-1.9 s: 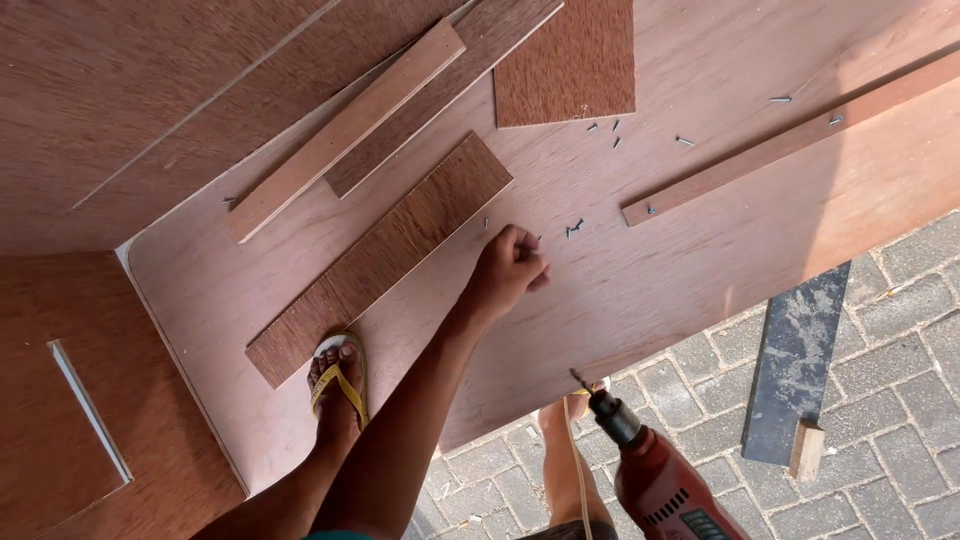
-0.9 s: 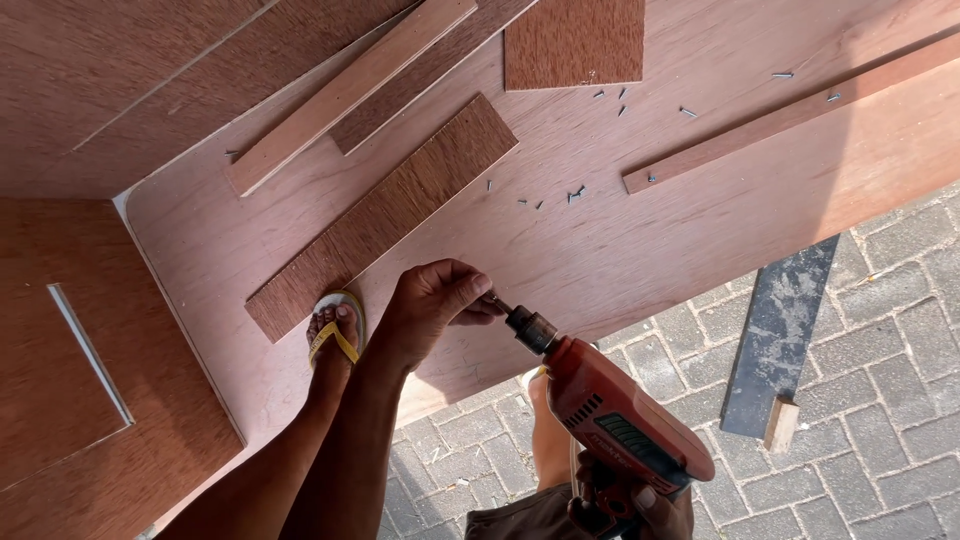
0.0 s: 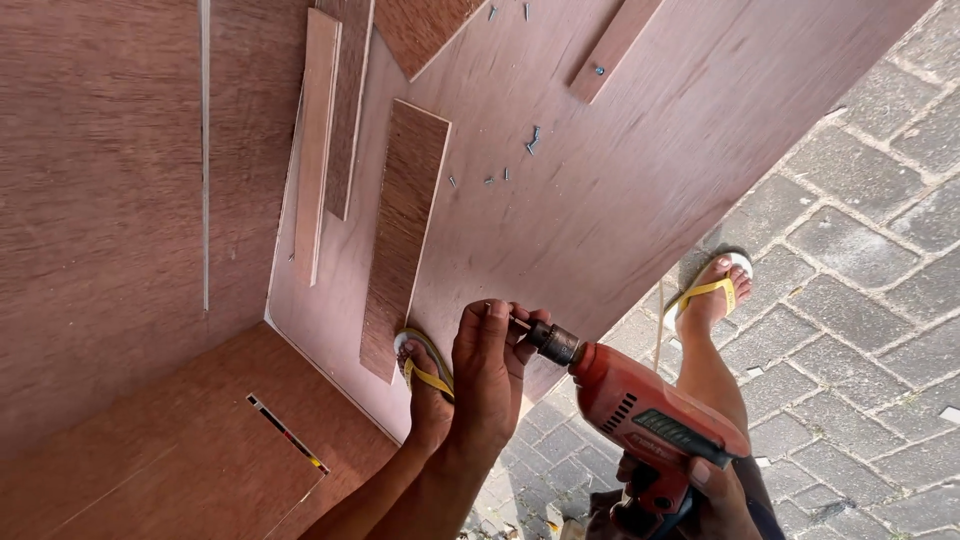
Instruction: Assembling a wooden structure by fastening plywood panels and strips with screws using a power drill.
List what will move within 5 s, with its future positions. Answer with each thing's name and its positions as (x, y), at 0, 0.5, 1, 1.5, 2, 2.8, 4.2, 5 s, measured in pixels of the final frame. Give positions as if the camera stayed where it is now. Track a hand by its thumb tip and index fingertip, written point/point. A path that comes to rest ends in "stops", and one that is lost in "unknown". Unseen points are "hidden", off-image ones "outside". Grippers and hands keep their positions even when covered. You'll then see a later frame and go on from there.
red power drill: (645, 413) (616, 422) (563, 304) (428, 266) (388, 248) (398, 238) (366, 241) (321, 205)
wide brown plywood strip: (405, 240) (405, 240) (404, 258) (200, 207) (197, 204) (269, 174) (220, 156) (187, 188)
small silver screw: (507, 315) (423, 297) (429, 200) (315, 202) (284, 188) (289, 156) (263, 161) (200, 121)
left hand: (495, 307)/(503, 309) (379, 339)/(389, 314) (388, 289)/(371, 289) (193, 228)/(175, 210) (172, 212)/(179, 218) (235, 186)/(265, 176) (178, 210)/(214, 180) (140, 211)/(189, 191)
right hand: (696, 455)/(636, 431) (690, 484)/(624, 432) (600, 341)/(563, 339) (451, 298)/(440, 296) (404, 277)/(405, 277) (411, 271)/(411, 268) (375, 279)/(387, 267) (334, 246)/(339, 228)

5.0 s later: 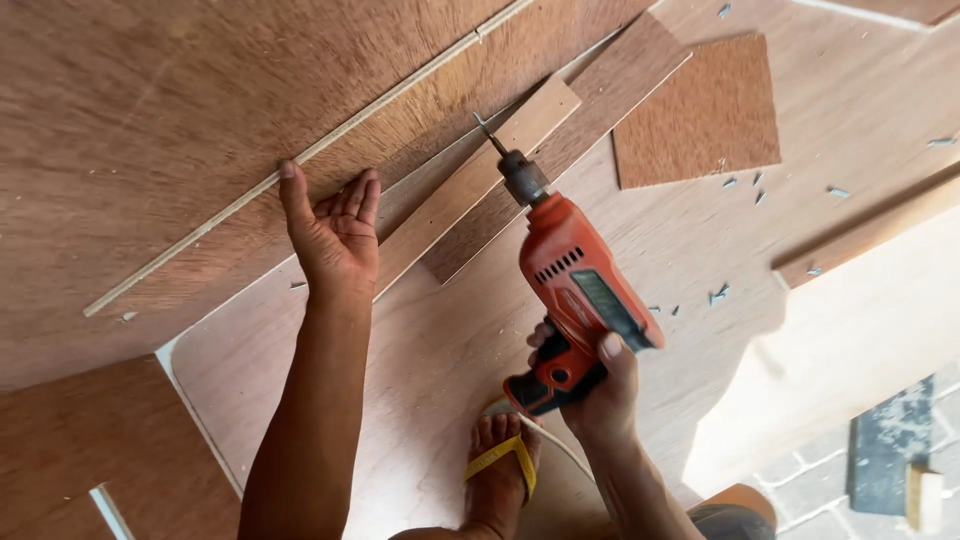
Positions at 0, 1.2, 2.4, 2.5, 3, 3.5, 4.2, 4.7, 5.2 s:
red power drill: (578, 282) (618, 207) (619, 188) (620, 189) (622, 192) (640, 212) (761, 359) (691, 380) (660, 366)
wide brown plywood strip: (330, 165) (367, 148) (371, 146) (374, 145) (376, 143) (376, 156) (445, 194) stops
small silver screw: (478, 118) (540, 37) (545, 21) (543, 20) (546, 15) (554, 150) (570, 200) (581, 233) (555, 229)
left hand: (279, 165)/(317, 168) (285, 158)/(331, 171) (296, 164)/(339, 177) (298, 165)/(339, 179) (294, 164)/(339, 175) (304, 170)/(348, 185) (479, 210)/(489, 206) (546, 232)/(548, 218) (531, 226)/(537, 233)
right hand: (609, 342)/(559, 312) (628, 260)/(614, 231) (604, 235)/(615, 213) (602, 236)/(614, 213) (604, 245)/(612, 219) (652, 270)/(644, 240) (788, 411)/(739, 375) (720, 438)/(682, 385) (690, 428)/(657, 374)

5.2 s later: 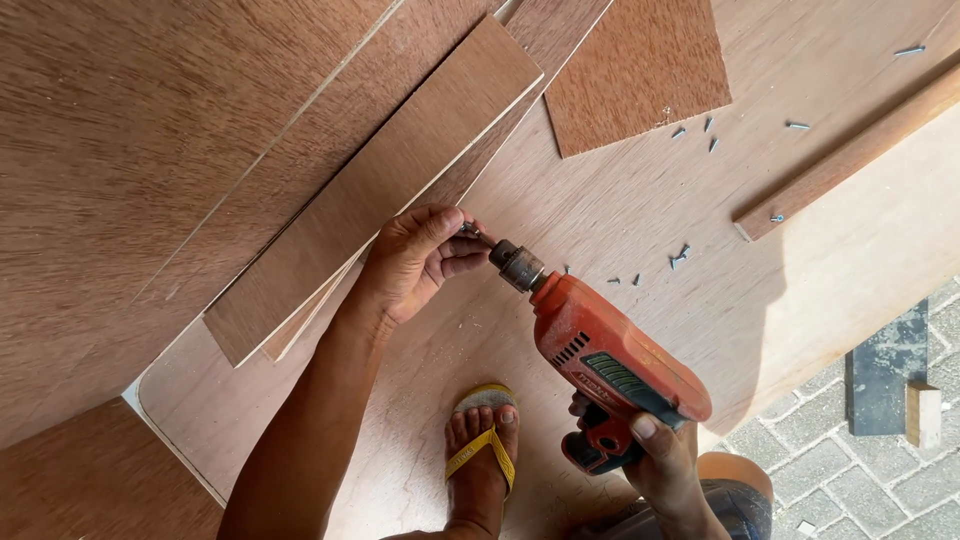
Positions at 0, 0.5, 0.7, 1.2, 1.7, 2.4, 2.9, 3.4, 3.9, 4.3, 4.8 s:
red power drill: (607, 353) (592, 368) (578, 352) (584, 340) (604, 334) (632, 331) (650, 330) (663, 326) (649, 322) (636, 310) (631, 303)
wide brown plywood strip: (375, 191) (375, 191) (375, 191) (375, 191) (337, 203) (306, 258) (294, 295) (251, 246) (222, 194) (232, 174) (216, 237)
small silver screw: (465, 226) (452, 238) (455, 240) (479, 209) (501, 200) (523, 194) (537, 192) (550, 189) (521, 184) (507, 166) (508, 158)
left hand: (456, 218)/(464, 224) (447, 226)/(455, 231) (445, 219)/(452, 223) (466, 263)/(454, 205) (333, 226)/(327, 207) (278, 290)/(283, 286) (268, 321)/(272, 324) (231, 253)/(234, 242) (130, 239)/(199, 252) (135, 236)/(182, 219) (178, 234)/(213, 237)
right hand: (638, 420)/(609, 358) (624, 431)/(595, 382) (633, 388)/(573, 377) (633, 368)/(573, 377) (655, 366)/(592, 371) (687, 370)/(617, 368) (709, 371)/(633, 365) (722, 372)/(647, 361) (708, 367)/(627, 356) (694, 353)/(612, 342) (688, 346)/(608, 335)

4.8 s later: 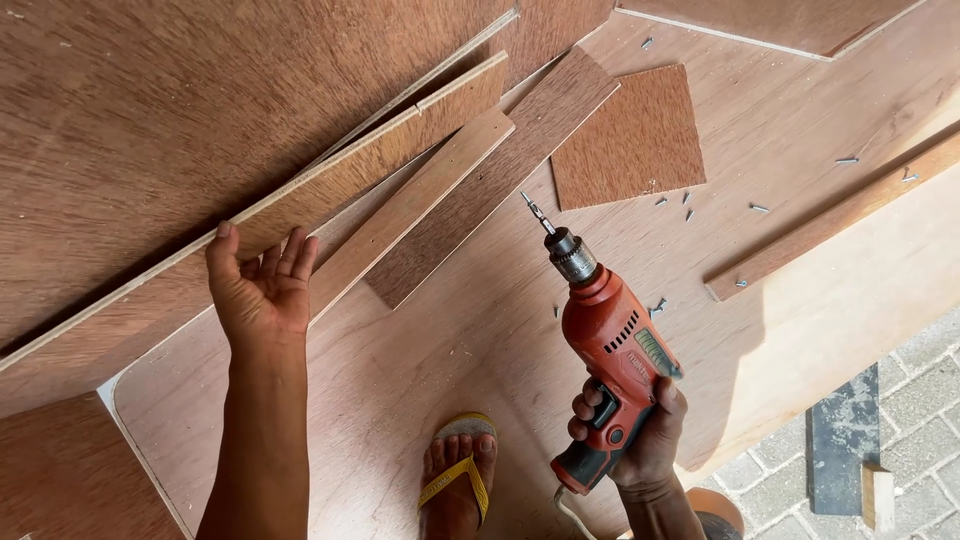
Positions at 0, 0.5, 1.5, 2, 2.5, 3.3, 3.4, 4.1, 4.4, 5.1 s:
red power drill: (615, 339) (608, 286) (561, 202) (560, 202) (557, 195) (561, 189) (564, 194) (752, 361) (807, 399) (758, 473)
wide brown plywood strip: (255, 233) (289, 188) (308, 179) (312, 172) (312, 171) (300, 177) (296, 181) (223, 243) stops
small silver screw: (525, 197) (517, 130) (479, 76) (478, 75) (475, 72) (472, 68) (476, 72) (471, 68) hidden hidden
small silver screw: (602, 321) (602, 321) (602, 321) (602, 321) (602, 321) (602, 321) (602, 321) (602, 321) (596, 319) (577, 313)
left hand: (226, 224)/(247, 234) (225, 211)/(239, 205) (229, 202)/(238, 205) (236, 197)/(254, 209) (238, 198)/(255, 207) (235, 206)/(242, 203) (231, 208)/(235, 206) (569, 315)/(572, 303) (592, 320)/(598, 331) (548, 321)/(547, 311)
right hand: (664, 381)/(592, 368) (645, 333)/(586, 314) (584, 240)/(552, 223) (568, 237)/(550, 226) (561, 227)/(548, 220) (564, 224)/(557, 211) (567, 225)/(561, 213) (786, 431)/(715, 376) (836, 476)/(760, 423) outside/(749, 485)

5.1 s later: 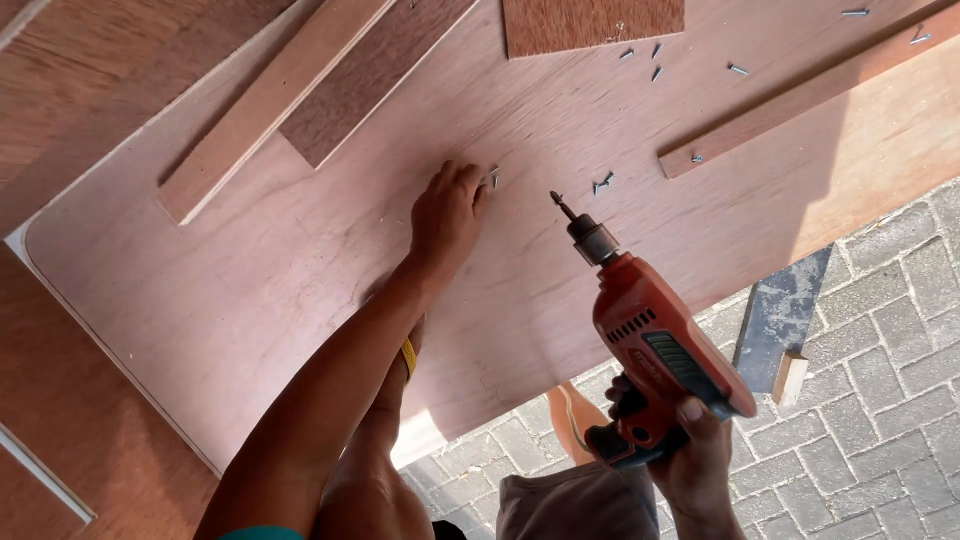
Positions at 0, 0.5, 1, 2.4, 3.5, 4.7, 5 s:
red power drill: (657, 342) (686, 391) (685, 422) (429, 388) (179, 350) (148, 298) (140, 298)
small silver screw: (492, 170) (546, 110) (546, 110) hidden outside outside outside
left hand: (483, 189)/(483, 178) (465, 234)/(458, 234) (471, 156)/(473, 163) (294, 286)/(288, 283) (34, 260)/(57, 252) (14, 174)/(33, 164) (0, 177)/(29, 166)
right hand: (686, 400)/(649, 354) (721, 459)/(674, 401) (708, 478)/(665, 438) (442, 447)/(436, 394) (163, 405)/(203, 372) (155, 347)/(180, 289) (141, 346)/(165, 294)

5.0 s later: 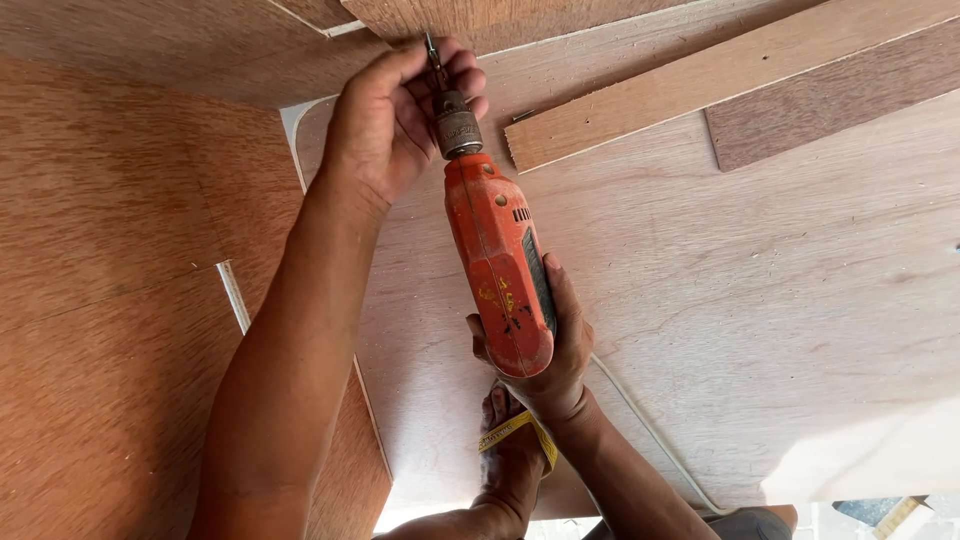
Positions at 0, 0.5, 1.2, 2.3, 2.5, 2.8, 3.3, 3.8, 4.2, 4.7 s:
red power drill: (499, 262) (498, 259) (481, 247) outside outside outside (880, 536) (689, 390) (538, 280) (525, 271)
small silver screw: outside outside outside outside outside (928, 297) (788, 250) (554, 165) (437, 39) (432, 10)
left hand: (424, 47)/(454, 45) (432, 41)/(455, 41) (416, 47)/(461, 44) (930, 318)/(926, 311) outside/(937, 304) outside (770, 230)/(767, 227) (538, 136)/(536, 127) (435, 50)/(424, 45) (425, 17)/(424, 16)
right hand: (469, 320)/(548, 273) (468, 321)/(558, 268) (471, 302)/(536, 245) outside outside outside outside/(857, 535) (667, 484)/(717, 397) (510, 349)/(610, 293) (486, 334)/(583, 281)

